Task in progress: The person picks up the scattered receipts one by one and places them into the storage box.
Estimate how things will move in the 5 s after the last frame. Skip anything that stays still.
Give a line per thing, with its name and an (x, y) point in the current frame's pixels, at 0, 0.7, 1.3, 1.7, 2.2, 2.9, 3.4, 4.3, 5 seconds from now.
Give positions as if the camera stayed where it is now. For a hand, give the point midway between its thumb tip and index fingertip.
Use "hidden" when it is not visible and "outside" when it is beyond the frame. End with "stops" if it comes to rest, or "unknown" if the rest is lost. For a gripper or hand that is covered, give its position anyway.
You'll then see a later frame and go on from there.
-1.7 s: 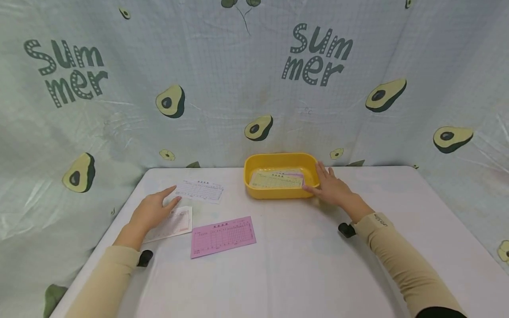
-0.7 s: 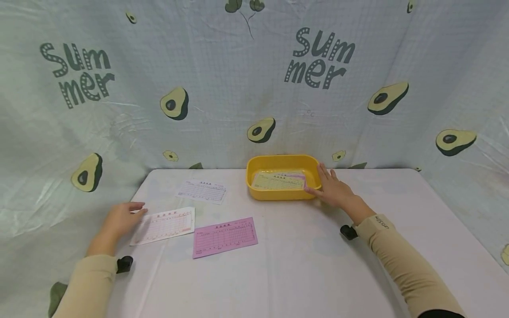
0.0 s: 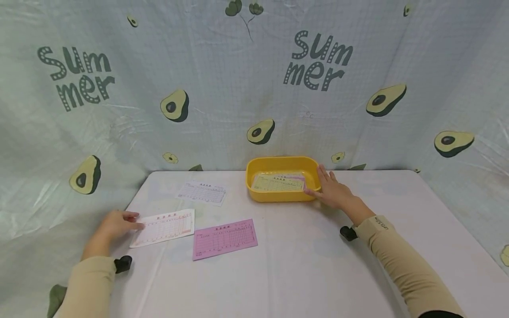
white receipt with red print: (164, 227) (164, 227) (164, 227) (164, 227) (165, 211) (179, 189) (202, 180) (246, 173) (265, 170)
left hand: (137, 221) (137, 226) (136, 222) (134, 220) (133, 207) (147, 186) (168, 177) (214, 169) (235, 167)

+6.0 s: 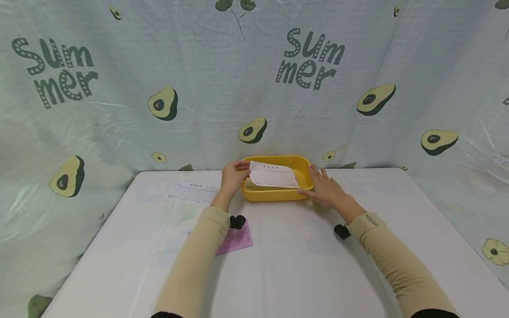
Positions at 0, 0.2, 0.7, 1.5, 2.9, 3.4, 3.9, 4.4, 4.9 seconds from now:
left hand: (247, 167) (248, 168) (245, 167) (228, 163) (165, 184) (159, 192) (166, 195) (166, 196) (162, 194)

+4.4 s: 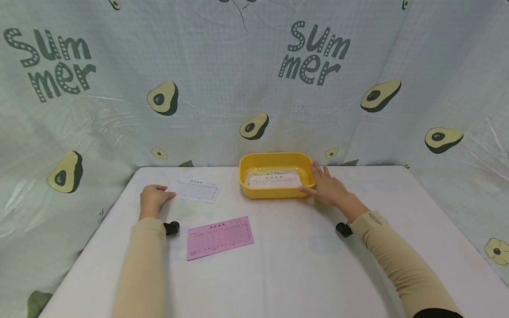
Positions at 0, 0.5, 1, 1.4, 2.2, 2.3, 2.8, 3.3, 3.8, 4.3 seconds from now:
white receipt with black print: (193, 190) (191, 188) (194, 183) (198, 175) (219, 164) (225, 163) (248, 162) (267, 166) (273, 173) (281, 180)
left hand: (166, 193) (162, 191) (164, 185) (169, 180) (190, 174) (196, 175) (220, 175) (238, 176) (247, 174) (247, 173)

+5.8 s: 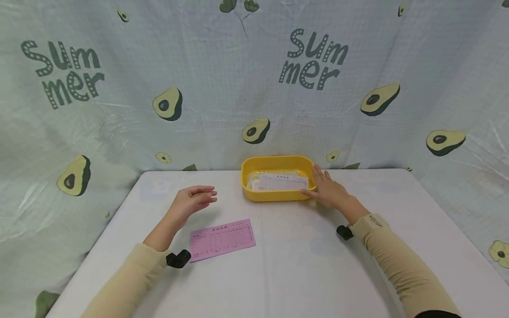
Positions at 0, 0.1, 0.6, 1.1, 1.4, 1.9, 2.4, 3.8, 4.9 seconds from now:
pink receipt: (223, 239) (223, 239) (223, 239) (223, 239) (219, 240) (221, 238) (221, 233) (235, 200) (268, 174)
left hand: (210, 191) (208, 195) (198, 217) (188, 234) (188, 236) (189, 236) (192, 228) (205, 190) (236, 171)

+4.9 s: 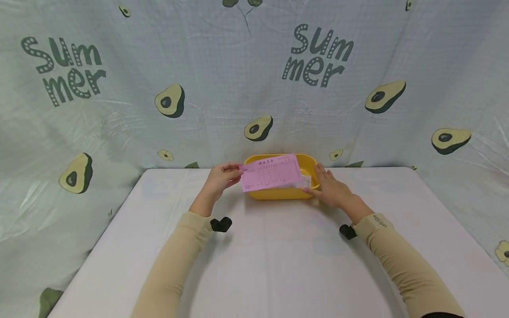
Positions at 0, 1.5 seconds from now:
pink receipt: (271, 172) (281, 180)
left hand: (239, 169) (253, 164)

